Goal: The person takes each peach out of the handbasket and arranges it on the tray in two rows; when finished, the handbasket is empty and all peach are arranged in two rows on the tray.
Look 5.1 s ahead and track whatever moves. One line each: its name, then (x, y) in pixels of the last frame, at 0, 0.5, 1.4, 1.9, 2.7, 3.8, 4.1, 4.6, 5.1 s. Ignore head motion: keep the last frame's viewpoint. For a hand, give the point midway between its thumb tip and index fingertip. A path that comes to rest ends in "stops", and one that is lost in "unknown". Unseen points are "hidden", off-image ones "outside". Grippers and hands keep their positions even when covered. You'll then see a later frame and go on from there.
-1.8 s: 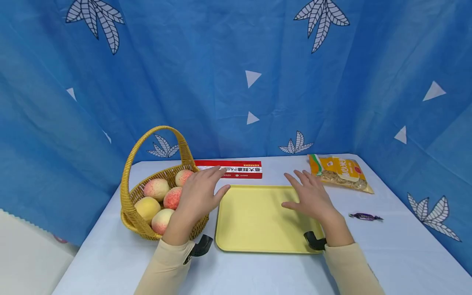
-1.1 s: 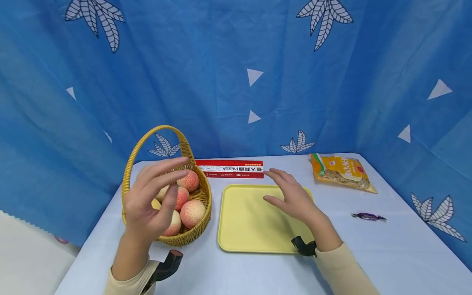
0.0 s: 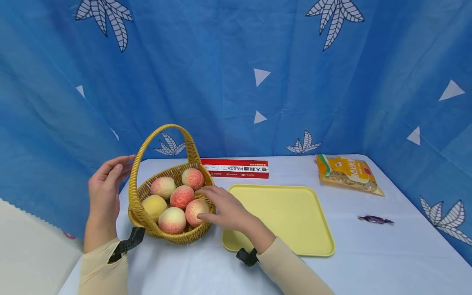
pink and cream peach: (198, 212) (197, 212) (202, 212) (203, 212) (211, 185) (241, 178) (243, 183) (242, 190) (241, 191)
left hand: (121, 160) (130, 170) (150, 181) (149, 181) unknown
right hand: (195, 206) (189, 209) (192, 211) (192, 212) (207, 182) (240, 176) (240, 179) (238, 186) (237, 188)

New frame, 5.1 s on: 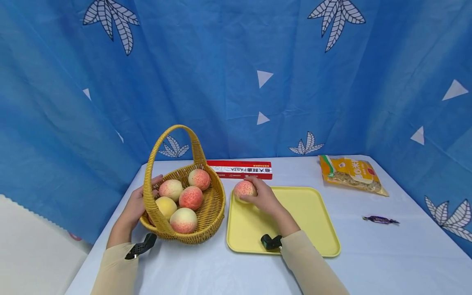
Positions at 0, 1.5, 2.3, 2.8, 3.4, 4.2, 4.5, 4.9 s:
pink and cream peach: (184, 220) (184, 220) (184, 220) (183, 220) (183, 220) (183, 220) (182, 212) (190, 205)
right hand: (241, 189) (213, 193) (185, 210) (180, 218) (176, 221) (177, 220) (177, 212) (192, 205)

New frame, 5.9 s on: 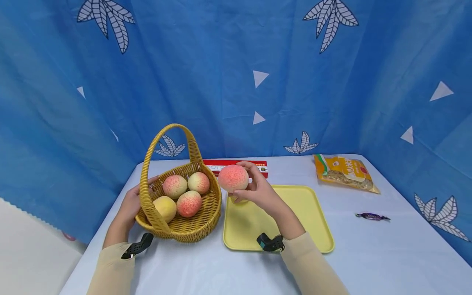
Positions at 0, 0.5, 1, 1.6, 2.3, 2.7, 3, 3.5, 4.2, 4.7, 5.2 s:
pink and cream peach: (233, 178) (253, 176) (263, 181) (268, 188) (267, 192) stops
right hand: (233, 179) (254, 174) (261, 177) (266, 183) (266, 187) (266, 188) (266, 188) (266, 184) (255, 173) (235, 179) (205, 193)

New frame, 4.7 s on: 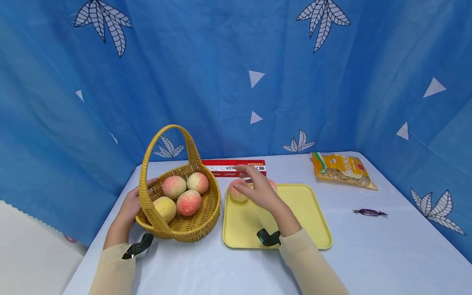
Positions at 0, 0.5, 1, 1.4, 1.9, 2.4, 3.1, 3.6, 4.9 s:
reddish peach: (189, 202) (189, 202) (189, 202) (188, 204) (188, 204) (188, 204) (188, 204) (188, 203) (221, 197)
right hand: (233, 178) (204, 192) (192, 196) (183, 204) (184, 204) (185, 203) (185, 203) (186, 201) (223, 193)

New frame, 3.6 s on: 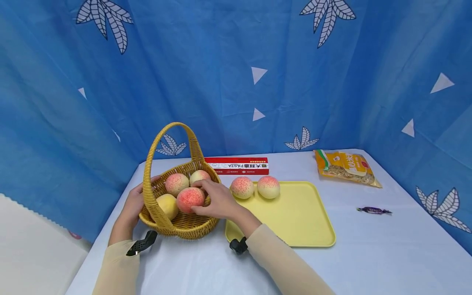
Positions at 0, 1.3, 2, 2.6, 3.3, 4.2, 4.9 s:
reddish peach: (190, 201) (224, 194) (248, 182) (275, 167) (299, 172) (298, 186) (298, 187)
right hand: (189, 198) (226, 191) (250, 179) (279, 162) (302, 169) (299, 183) (299, 181)

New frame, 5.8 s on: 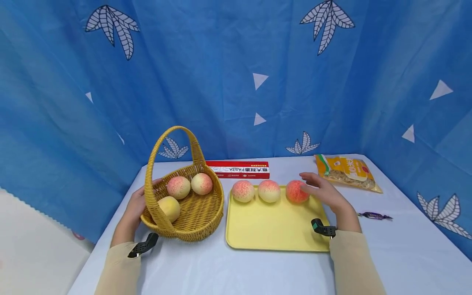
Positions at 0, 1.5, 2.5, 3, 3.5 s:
right hand: (301, 181) (212, 185) (165, 204) (164, 210) (169, 209)

